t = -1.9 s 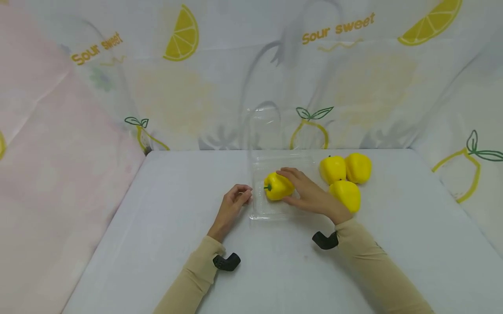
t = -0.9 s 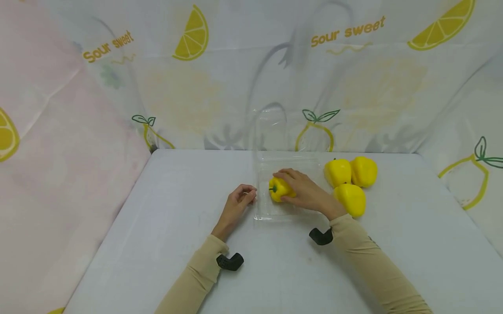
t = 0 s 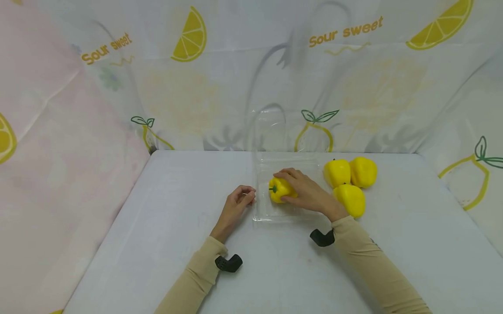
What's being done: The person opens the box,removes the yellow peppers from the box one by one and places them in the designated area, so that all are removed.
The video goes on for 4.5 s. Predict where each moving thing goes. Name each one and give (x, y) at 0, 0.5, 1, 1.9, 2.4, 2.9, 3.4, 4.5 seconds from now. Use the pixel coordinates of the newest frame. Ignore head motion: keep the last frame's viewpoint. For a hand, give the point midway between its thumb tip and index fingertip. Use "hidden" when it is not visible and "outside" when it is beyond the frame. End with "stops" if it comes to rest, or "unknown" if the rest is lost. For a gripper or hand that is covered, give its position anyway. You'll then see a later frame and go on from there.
yellow bell pepper: (282, 189) (287, 187) (291, 184) (303, 179) (310, 178) (317, 177) (324, 177) (340, 177)
right hand: (274, 188) (278, 185) (283, 182) (299, 174) (307, 172) (316, 171) (325, 170) (343, 168)

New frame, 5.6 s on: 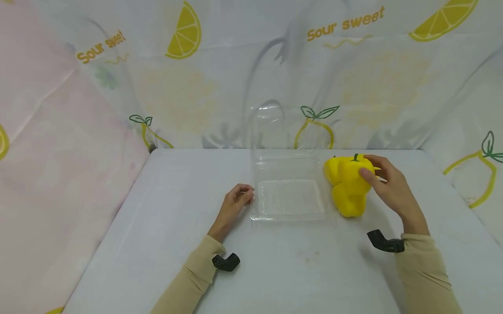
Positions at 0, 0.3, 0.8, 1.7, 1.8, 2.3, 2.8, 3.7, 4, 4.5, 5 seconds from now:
yellow bell pepper: (356, 174) (362, 175) (374, 177) (380, 182) (382, 182) (383, 184) (384, 189) (382, 195) stops
right hand: (361, 163) (368, 161) (379, 163) (384, 168) (384, 168) (386, 171) (384, 174) (380, 181) (380, 183) stops

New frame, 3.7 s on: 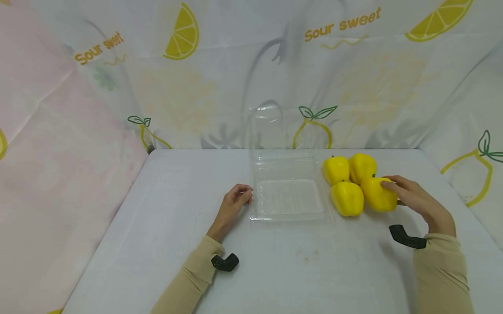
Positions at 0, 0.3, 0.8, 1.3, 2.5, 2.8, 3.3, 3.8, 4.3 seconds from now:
right hand: (378, 180) (378, 182) (376, 184) (376, 184) (375, 183) (376, 183) (377, 182) (385, 174) (393, 166)

